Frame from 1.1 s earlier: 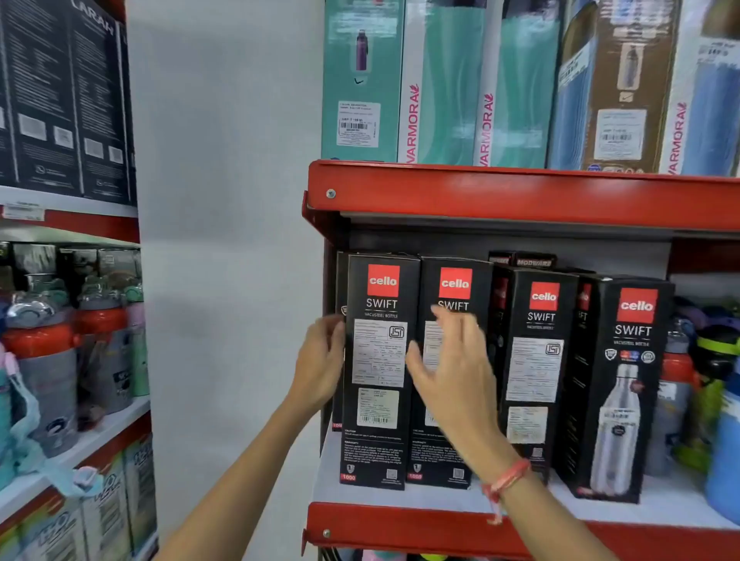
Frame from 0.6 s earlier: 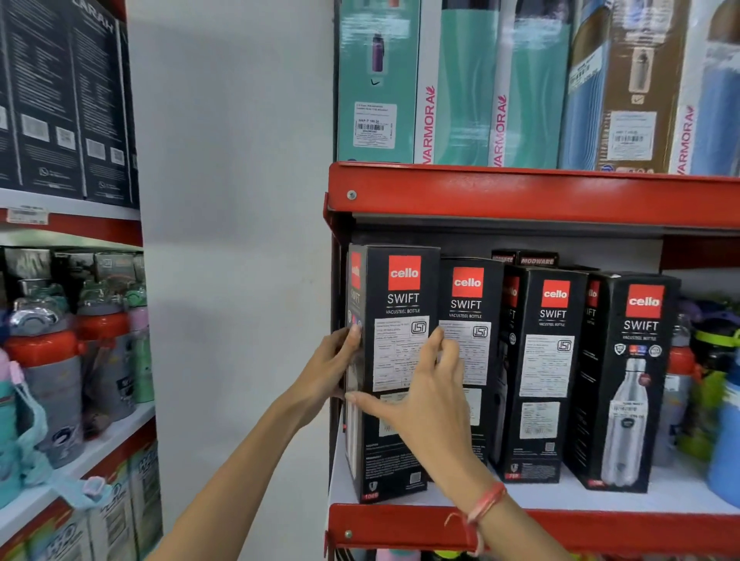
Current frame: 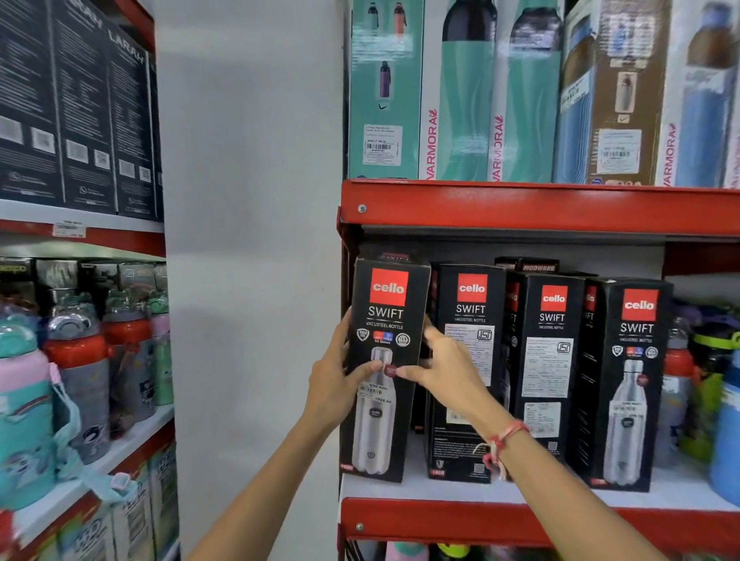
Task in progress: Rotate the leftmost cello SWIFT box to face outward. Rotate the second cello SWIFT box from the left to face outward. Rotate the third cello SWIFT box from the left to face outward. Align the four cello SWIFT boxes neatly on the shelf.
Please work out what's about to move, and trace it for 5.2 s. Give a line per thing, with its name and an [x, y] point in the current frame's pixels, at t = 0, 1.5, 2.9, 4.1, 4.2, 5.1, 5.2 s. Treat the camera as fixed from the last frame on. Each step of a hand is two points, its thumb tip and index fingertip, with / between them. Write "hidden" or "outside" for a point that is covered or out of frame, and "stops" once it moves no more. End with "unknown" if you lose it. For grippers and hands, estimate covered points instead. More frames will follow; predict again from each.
black cello SWIFT bottle box: [466, 372] [485, 373] [465, 369] stops
left hand: [380, 359]/[354, 309] [490, 395]/[459, 360] [488, 408]/[480, 375] [526, 389]/[502, 334] [519, 391]/[495, 337] [376, 408]/[355, 381] [375, 414]/[361, 382]
right hand: [391, 372]/[407, 318] [495, 402]/[543, 302] [512, 379]/[574, 327] [552, 368]/[576, 314] [550, 367]/[572, 315] [408, 434]/[425, 388] [407, 436]/[431, 387]

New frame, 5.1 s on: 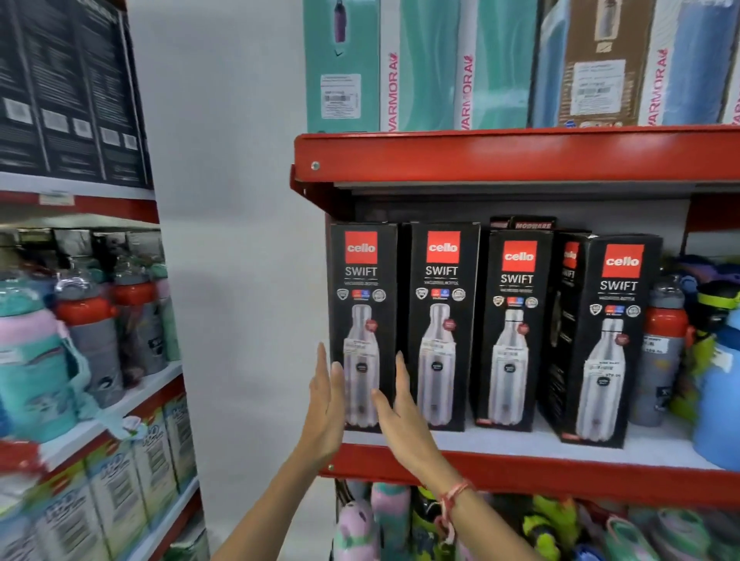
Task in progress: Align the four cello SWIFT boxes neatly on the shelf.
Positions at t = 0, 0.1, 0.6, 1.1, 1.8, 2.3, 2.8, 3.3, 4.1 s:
black cello SWIFT bottle box: [512, 331] [512, 331] [512, 331] [512, 331] [512, 331] [512, 331] [512, 331] [512, 331] [537, 342]
left hand: [337, 362]/[325, 338] [336, 367]/[331, 339] [323, 403]/[325, 365] [455, 405]/[432, 361] [438, 395]/[415, 377] [426, 382]/[419, 383] [425, 400]/[450, 428] [532, 383]/[488, 378] [535, 411]/[544, 428]
right hand: [372, 387]/[394, 345] [372, 389]/[397, 344] [384, 415]/[400, 363] [464, 387]/[475, 361] [471, 394]/[469, 366] [474, 390]/[476, 369] [500, 418]/[488, 388] [546, 385]/[550, 369] [582, 418]/[566, 385]

